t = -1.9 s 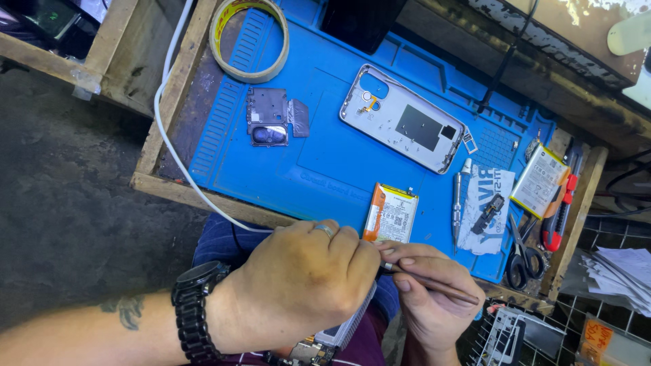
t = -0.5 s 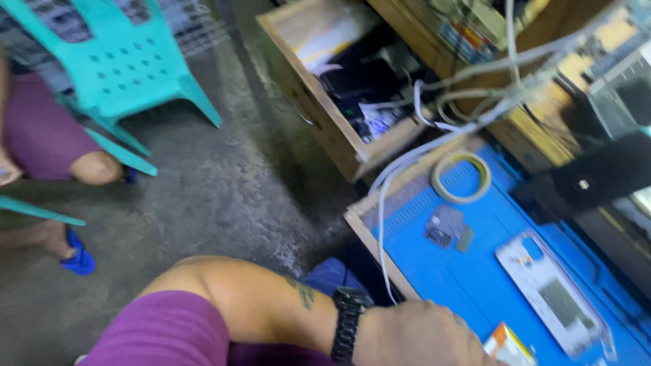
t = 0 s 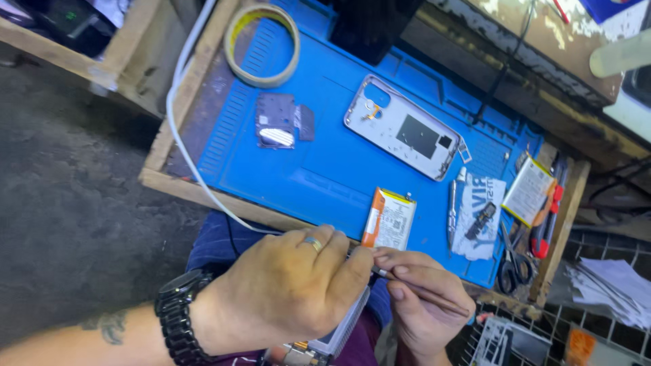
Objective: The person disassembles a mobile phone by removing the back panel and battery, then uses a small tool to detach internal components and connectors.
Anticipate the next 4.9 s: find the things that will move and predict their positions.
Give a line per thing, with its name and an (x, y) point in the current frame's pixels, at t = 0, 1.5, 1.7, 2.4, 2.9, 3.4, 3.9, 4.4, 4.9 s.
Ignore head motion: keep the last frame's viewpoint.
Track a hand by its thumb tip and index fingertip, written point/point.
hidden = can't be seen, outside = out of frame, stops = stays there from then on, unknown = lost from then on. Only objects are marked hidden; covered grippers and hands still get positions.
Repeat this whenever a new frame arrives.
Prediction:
opened phone body: (336, 327) (339, 326) (340, 324) (336, 320) (334, 319) (329, 317) (331, 310) (328, 311) (325, 318)
copper-handled precision knife: (419, 290) (428, 310) (420, 306) (429, 279) (407, 319) (419, 284) (430, 277) (393, 317) (379, 320)
left hand: (353, 275)/(355, 249) (358, 283)/(362, 269) (347, 284)/(356, 261) (351, 291)/(360, 260) (350, 286)/(360, 253) (345, 283)/(350, 253) (345, 272)/(354, 250) (340, 274)/(354, 245) (338, 277)/(354, 248)
right hand: (393, 285)/(401, 271) (406, 298)/(413, 288) (401, 296)/(407, 287) (412, 273)/(410, 272) (393, 305)/(404, 289) (399, 277)/(399, 272) (420, 273)/(414, 268) (369, 309)/(382, 294) (355, 304)/(374, 294)

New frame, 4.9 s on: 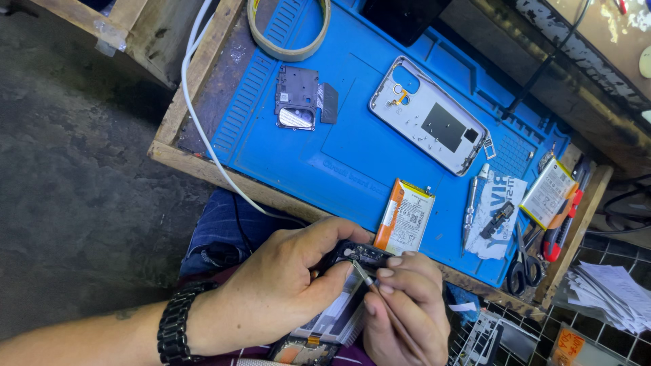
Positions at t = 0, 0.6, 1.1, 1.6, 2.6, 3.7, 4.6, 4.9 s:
opened phone body: (334, 309) (331, 307) (328, 307) (330, 305) (329, 309) (334, 306) (300, 294) (314, 292)
copper-handled precision knife: (389, 312) (380, 304) (376, 301) (376, 301) (378, 302) (398, 301) (437, 270) (414, 284)
left hand: (348, 268)/(365, 237) (345, 262)/(358, 234) (344, 263)/(352, 232) (343, 261)/(353, 232) (348, 265)/(361, 238) (355, 264)/(361, 225) (353, 266)/(353, 243) (348, 258)/(349, 245)
right hand: (363, 294)/(384, 285) (356, 289)/(376, 282) (353, 289)/(371, 282) (354, 287)/(372, 280) (357, 283)/(376, 277) (386, 298)/(405, 287) (412, 267)/(411, 259) (381, 279)/(388, 271)

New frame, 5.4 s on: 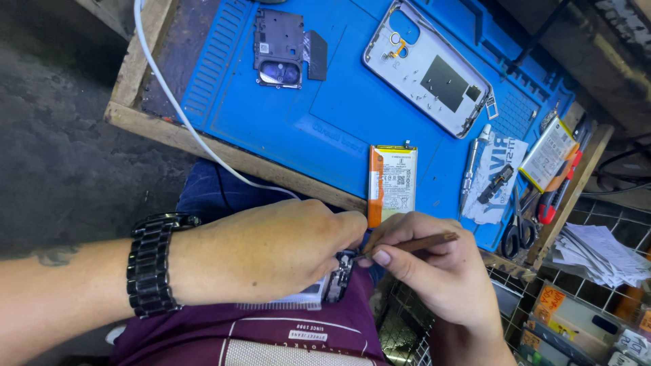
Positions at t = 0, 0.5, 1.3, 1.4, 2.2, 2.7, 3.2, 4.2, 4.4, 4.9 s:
opened phone body: (291, 295) (282, 314) (281, 320) (282, 319) (292, 320) (321, 324) (316, 327) (330, 281) (354, 276) (365, 275)
copper-handled precision knife: (407, 246) (398, 274) (384, 254) (383, 252) (383, 254) (384, 259) (418, 263) (396, 285) (407, 282) (421, 241)
left hand: (337, 270)/(336, 252) (330, 288)/(327, 268) (330, 293)/(324, 276) (330, 294)/(326, 277) (333, 299)/(328, 278) (328, 308)/(321, 299) (325, 308)/(311, 303) (353, 238)/(366, 229) (372, 234)/(387, 222) (375, 228)/(390, 221)
right hand: (381, 256)/(378, 254) (367, 284)/(370, 280) (366, 265)/(363, 270) (366, 264)/(365, 269) (367, 266)/(363, 273) (368, 275)/(368, 278) (391, 265)/(387, 268) (391, 268)/(383, 235) (402, 262)/(402, 230) (412, 251)/(402, 225)

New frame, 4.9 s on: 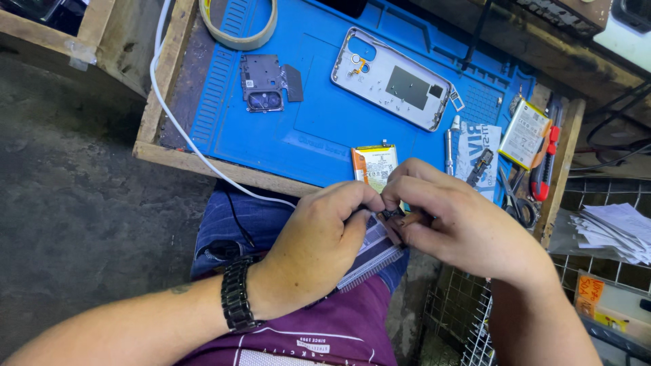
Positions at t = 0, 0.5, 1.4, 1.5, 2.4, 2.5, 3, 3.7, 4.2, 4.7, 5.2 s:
opened phone body: (362, 254) (353, 254) (365, 252) (368, 251) (363, 248) (364, 247) (350, 246) (346, 247) (343, 246) stops
copper-handled precision knife: (409, 220) (424, 226) (452, 237) (452, 238) (427, 253) (429, 244) (458, 239) (387, 257) (381, 250) (377, 247) (377, 245)
left hand: (365, 212)/(377, 204) (348, 227)/(362, 216) (368, 235)/(371, 219) (369, 235)/(373, 219) (363, 233)/(364, 217) (362, 232)/(365, 217) (360, 211)/(364, 181) (348, 205)/(363, 173) (348, 204)/(359, 176) (351, 202)/(363, 181) (354, 200)/(369, 178)
right hand: (403, 230)/(389, 208) (379, 225)/(378, 211) (423, 229)/(432, 219) (423, 230)/(431, 221) (404, 238)/(412, 227) (411, 235)/(417, 226) (446, 238)/(446, 214) (365, 240)/(379, 229) (361, 235)/(374, 225) stops

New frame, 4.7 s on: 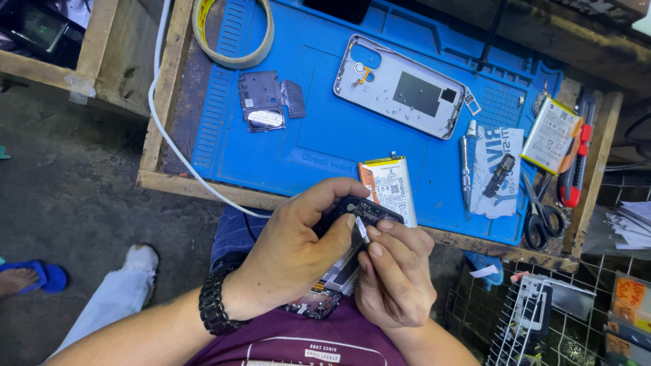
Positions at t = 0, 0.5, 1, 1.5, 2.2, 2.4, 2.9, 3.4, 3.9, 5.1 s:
opened phone body: (340, 264) (342, 260) (355, 266) (369, 279) (351, 277) (352, 277) (355, 273) (358, 268) (349, 270) (340, 270)
copper-handled precision knife: (378, 266) (379, 265) (481, 279) (468, 245) (438, 217) (437, 218) (437, 212) (432, 203) (426, 204) (405, 186)
left hand: (350, 220)/(363, 196) (354, 217)/(370, 193) (354, 237)/(368, 211) (363, 261)/(376, 232) (352, 250)/(367, 221) (353, 249)/(359, 225) (352, 244)/(360, 225) (351, 238)/(361, 222) (343, 239)/(361, 215) (335, 237)/(346, 221)
right hand: (358, 250)/(373, 244) (363, 250)/(377, 242) (461, 273)/(451, 255) (454, 250)/(438, 247) (419, 220)/(418, 224) (416, 219)/(417, 223) (419, 211)/(418, 215) (418, 203)/(418, 208) (406, 205)/(405, 210) (390, 191)/(388, 195)

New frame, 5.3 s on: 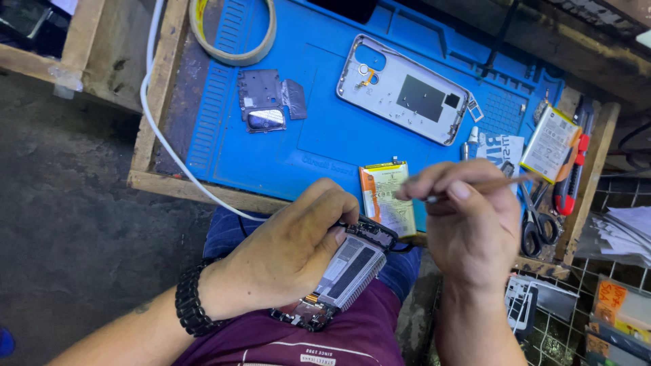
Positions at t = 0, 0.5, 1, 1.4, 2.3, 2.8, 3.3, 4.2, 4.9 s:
opened phone body: (342, 274) (335, 271) (335, 268) (332, 261) (347, 270) (345, 285) (346, 291) stops
copper-handled precision knife: (470, 190) (373, 274) (400, 247) (399, 203) (505, 226) (424, 254) (404, 266) stops
left hand: (337, 237)/(349, 221) (330, 233)/(346, 219) (345, 219)/(347, 195) (346, 212)/(349, 188) (345, 212)/(357, 182) (345, 223)/(359, 213) (345, 224)/(358, 217) (346, 226)/(358, 222) (347, 226)/(361, 223)
right hand: (451, 189)/(445, 193) (364, 243)/(360, 217) (370, 224)/(373, 213) (376, 202)/(372, 203) (483, 214)/(469, 188) (405, 254)/(411, 234) (382, 260)/(394, 253) (382, 263)/(390, 258) (380, 266)/(388, 256)

